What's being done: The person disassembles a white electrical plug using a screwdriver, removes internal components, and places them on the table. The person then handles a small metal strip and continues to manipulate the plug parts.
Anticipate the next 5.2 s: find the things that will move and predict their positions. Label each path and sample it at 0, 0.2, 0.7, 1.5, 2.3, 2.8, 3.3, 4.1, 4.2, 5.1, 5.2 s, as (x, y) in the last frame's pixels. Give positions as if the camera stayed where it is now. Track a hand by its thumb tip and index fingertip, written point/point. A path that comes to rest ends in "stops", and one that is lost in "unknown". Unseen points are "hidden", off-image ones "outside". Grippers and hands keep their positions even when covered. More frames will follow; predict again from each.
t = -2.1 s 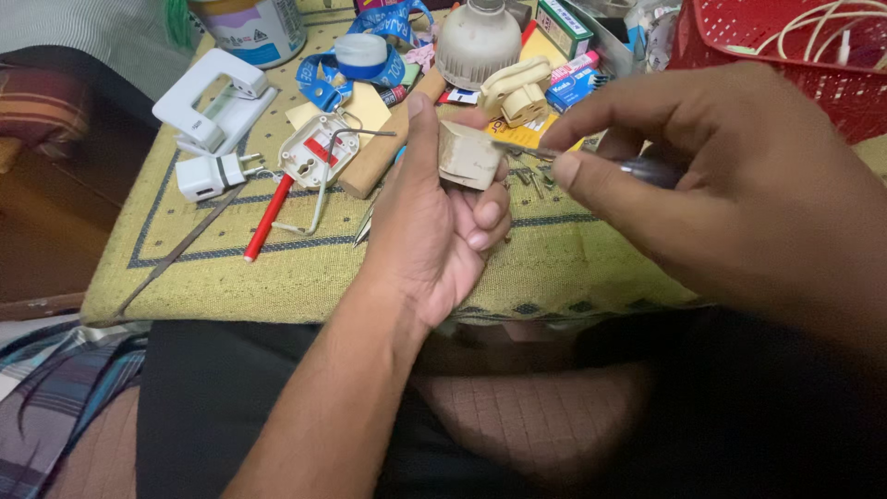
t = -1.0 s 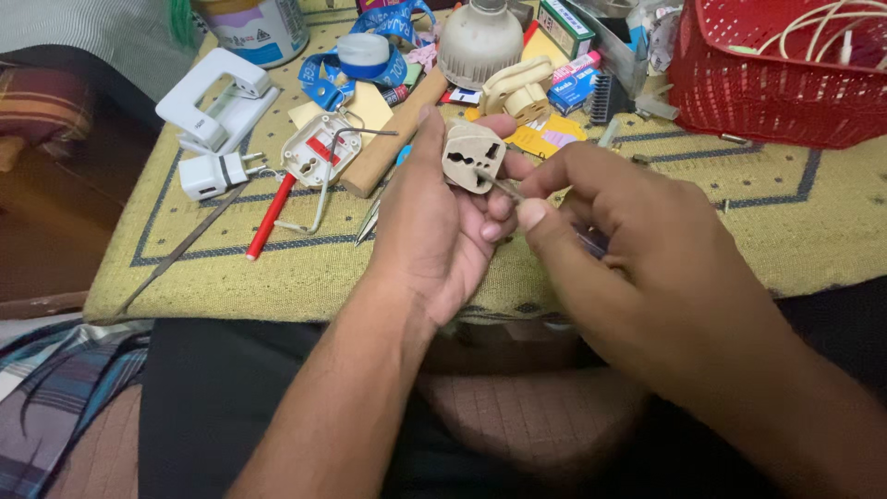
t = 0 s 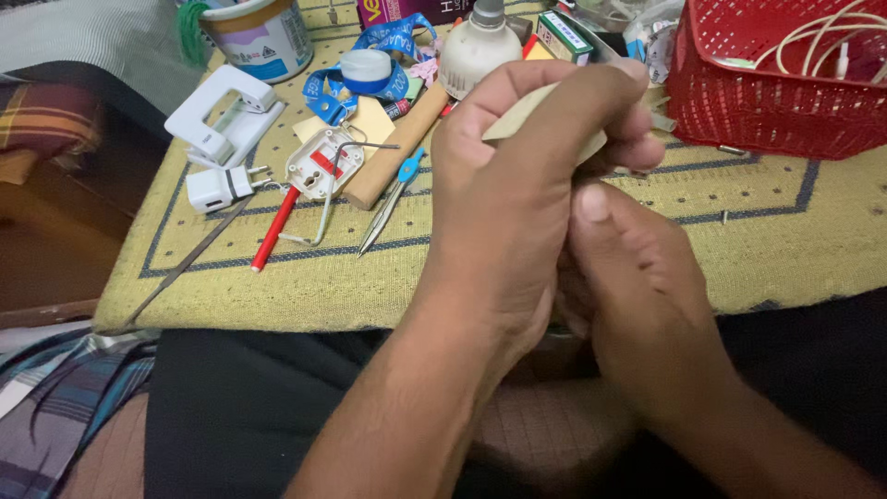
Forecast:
white plug adapter: (543, 125) (539, 95) (574, 112) (556, 122) (545, 118) (534, 135) (525, 121) (486, 68) (484, 65) (465, 122) (474, 119)
screwdriver with clear purple handle: hidden hidden hidden hidden hidden hidden hidden (533, 174) (539, 152) (583, 124) (586, 125)
left hand: (623, 72)/(605, 66) (643, 44)/(615, 72) (650, 111)/(612, 95) (630, 129)/(599, 130) (598, 136)/(578, 114) (589, 148)/(571, 137) (586, 134)/(564, 115) (544, 67)/(517, 26) (522, 61)/(498, 31) (424, 86)/(485, 92) (434, 70)/(488, 82)
right hand: (582, 191)/(532, 226) (565, 221)/(540, 262) (551, 212)/(510, 182) outside outside outside outside (550, 202)/(544, 168) (553, 177)/(539, 169) (587, 119)/(595, 121) (592, 120)/(600, 122)

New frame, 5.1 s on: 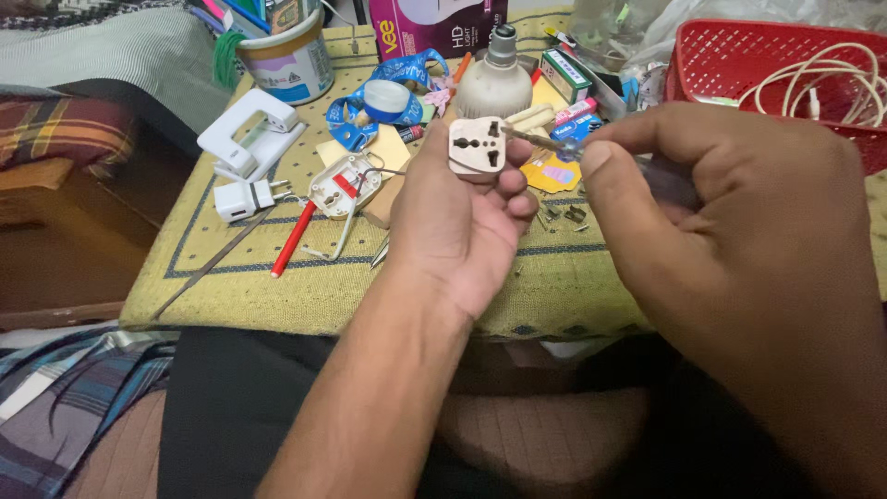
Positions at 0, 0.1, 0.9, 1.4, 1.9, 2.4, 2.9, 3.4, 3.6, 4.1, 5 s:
white plug adapter: (477, 148) (485, 146) (558, 102) (553, 153) (548, 149) (545, 152) (557, 152) (556, 153) (565, 153) (567, 148) (594, 151)
screwdriver with clear purple handle: (582, 155) (585, 156) (609, 194) hidden hidden hidden hidden hidden hidden hidden hidden
left hand: (441, 115)/(495, 123) (451, 102)/(499, 114) (651, 86)/(584, 32) (612, 159)/(585, 146) (610, 159)/(588, 146) (628, 131)/(591, 140) (667, 158)/(589, 109) (641, 145)/(587, 148) (637, 145)/(608, 154) (622, 151)/(590, 144) (599, 188)/(590, 194)
right hand: (586, 151)/(593, 153) (590, 151)/(597, 153) (580, 205)/(558, 182) (548, 256)/(528, 232) (550, 259)/(542, 239) (544, 254)/(535, 236) (546, 259)/(536, 228) (552, 266)/(549, 236) (558, 267)/(550, 241) (611, 272)/(591, 248) (402, 231)/(487, 192)

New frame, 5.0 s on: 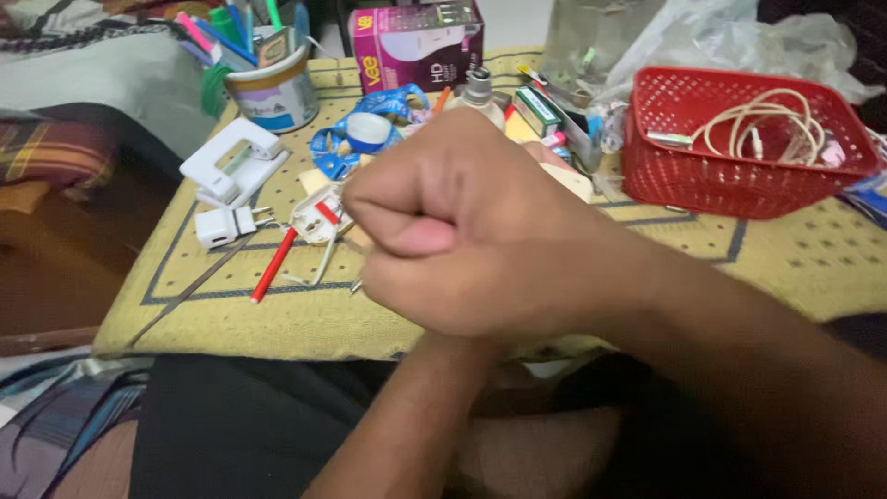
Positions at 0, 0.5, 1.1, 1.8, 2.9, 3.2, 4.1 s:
white plug adapter: (565, 184) (562, 178) (531, 183) (502, 147) (548, 114) (539, 138) (522, 159)
screwdriver with clear purple handle: hidden hidden hidden (536, 241) (690, 162) (682, 168) (670, 146)
left hand: (570, 217)/(562, 223) (571, 239)/(562, 240) (559, 222)/(547, 218) (565, 140)/(575, 145) (601, 150)/(565, 88) (581, 177)/(561, 97) (490, 111)/(549, 114)
right hand: (388, 257)/(460, 228) (386, 271)/(463, 229) (513, 259)/(604, 274) (546, 273)/(531, 266) (693, 179)/(675, 159) (700, 177)/(670, 145) (661, 164)/(619, 137)

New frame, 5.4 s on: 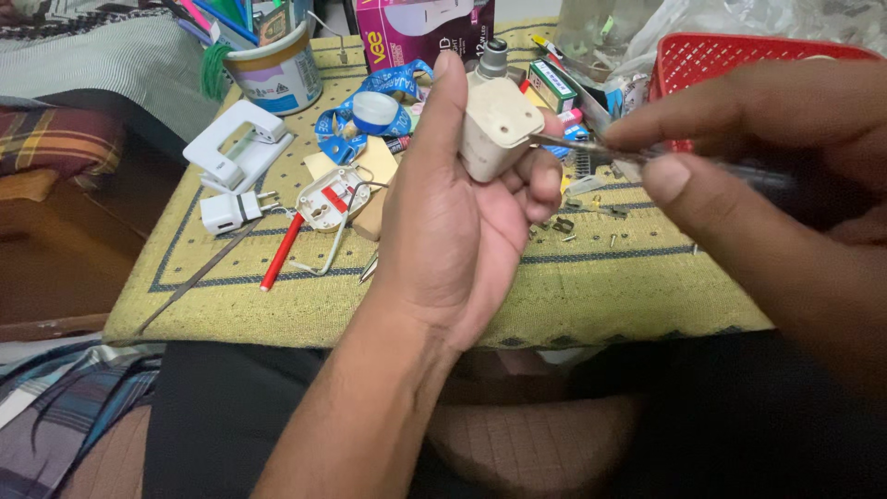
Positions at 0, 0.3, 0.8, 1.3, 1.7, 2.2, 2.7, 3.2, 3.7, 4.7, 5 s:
white plug adapter: (498, 128) (508, 132) (506, 145) (486, 129) (472, 131) (460, 132) (518, 167) (475, 160) (437, 153) (530, 121) (549, 130)
screwdriver with clear purple handle: (658, 162) (664, 154) (631, 182) (554, 185) (532, 188) (527, 179) (602, 202) (630, 202) (635, 155) (650, 116) (660, 120)
left hand: (436, 57)/(529, 102) (444, 60)/(532, 99) (475, 63)/(524, 124) (449, 61)/(503, 102) (431, 76)/(487, 94) (422, 92)/(468, 97) (487, 103)/(530, 147) (420, 118)/(460, 156) (408, 115)/(466, 126) (483, 99)/(502, 100) (493, 90)/(529, 91)
right hand: (660, 178)/(619, 150) (657, 170)/(605, 145) (606, 201)/(571, 171) (554, 208)/(528, 161) (545, 218)/(538, 177) (541, 210)/(535, 169) (609, 207)/(591, 194) (632, 210)/(609, 197) (639, 170)/(622, 154) (593, 130)/(587, 107) (557, 173)/(558, 90)

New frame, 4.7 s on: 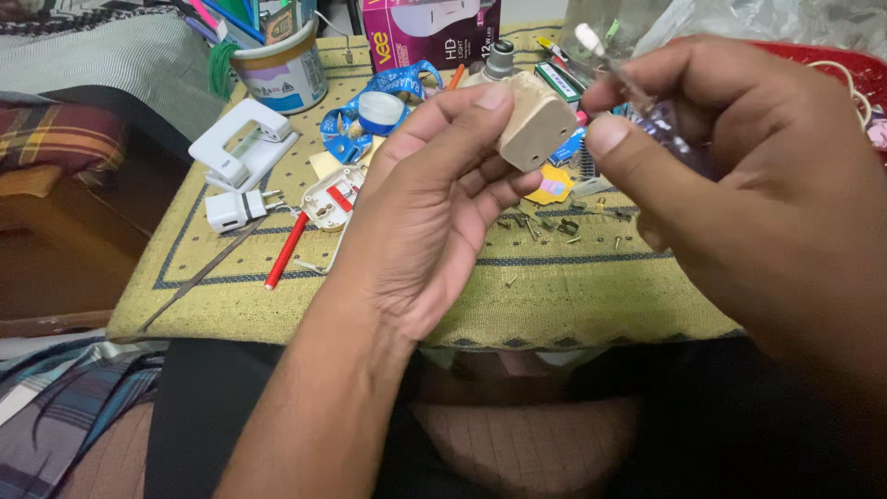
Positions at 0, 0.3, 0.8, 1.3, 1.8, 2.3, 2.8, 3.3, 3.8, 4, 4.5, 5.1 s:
white plug adapter: (534, 122) (552, 132) (549, 122) (514, 153) (494, 170) (494, 188) (484, 213) (477, 214) (483, 221) (485, 223) (491, 226) (492, 228)
screwdriver with clear purple handle: (654, 118) (665, 122) (634, 131) (636, 160) (596, 165) (597, 193) (577, 219) (573, 220) (559, 225) (553, 223) (538, 218) (548, 225)
left hand: (486, 101)/(505, 101) (496, 91)/(533, 92) (496, 62)/(567, 119) (547, 141)/(523, 130) (461, 124)/(527, 127) (476, 138)/(524, 157) (471, 168)/(511, 181) (465, 171)/(499, 183) (473, 177)/(500, 192) (475, 179)/(502, 196) (482, 188)/(505, 202) (482, 185)/(507, 205)
right hand: (597, 132)/(591, 109) (561, 175)/(562, 91) (554, 180)/(564, 89) (563, 186)/(565, 130) (615, 175)/(591, 161) (593, 213)/(572, 179) (561, 229)/(543, 203) (557, 232)/(543, 207) (537, 234)/(530, 224) (546, 239)/(536, 218) (546, 234)/(537, 227) (542, 236)/(531, 211)

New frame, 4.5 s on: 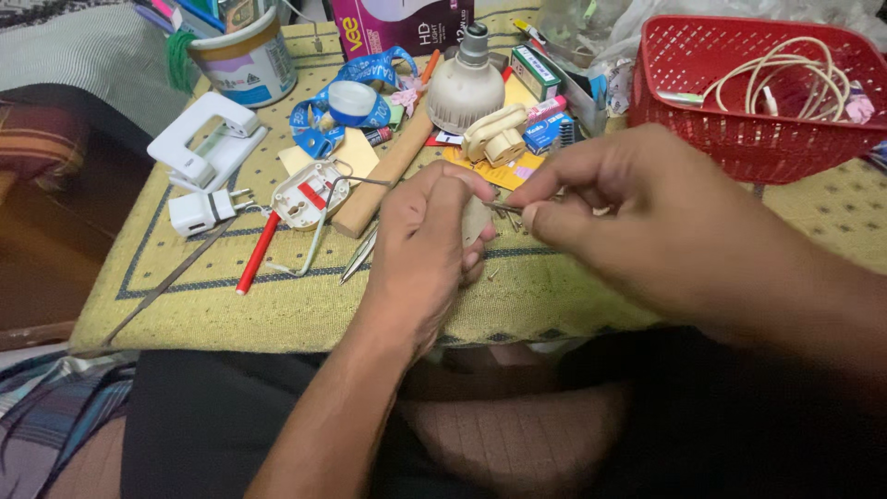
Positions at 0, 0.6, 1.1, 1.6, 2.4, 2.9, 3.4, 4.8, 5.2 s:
white plug adapter: (474, 220) (475, 223) (467, 208) (476, 225) (481, 212) (498, 241) (463, 198) (440, 182) (439, 190)
screwdriver with clear purple handle: (521, 211) (530, 218) (498, 197) (504, 214) (521, 212) (540, 236) (499, 198) (501, 199) (504, 170)
left hand: (463, 182)/(487, 196) (463, 179)/(490, 198) (455, 163)/(484, 187) (473, 168)/(495, 202) (501, 169)/(514, 208) (515, 210)/(528, 238) (431, 138)/(471, 168) (406, 157)/(444, 149) (384, 129)/(452, 168)
right hand: (530, 227)/(520, 220) (525, 230)/(513, 205) (494, 218)/(526, 219) (516, 228)/(554, 241) (525, 229)/(559, 251) (555, 249)/(615, 262) (494, 202)/(524, 219) (504, 215)/(485, 239) (505, 190)/(479, 201)

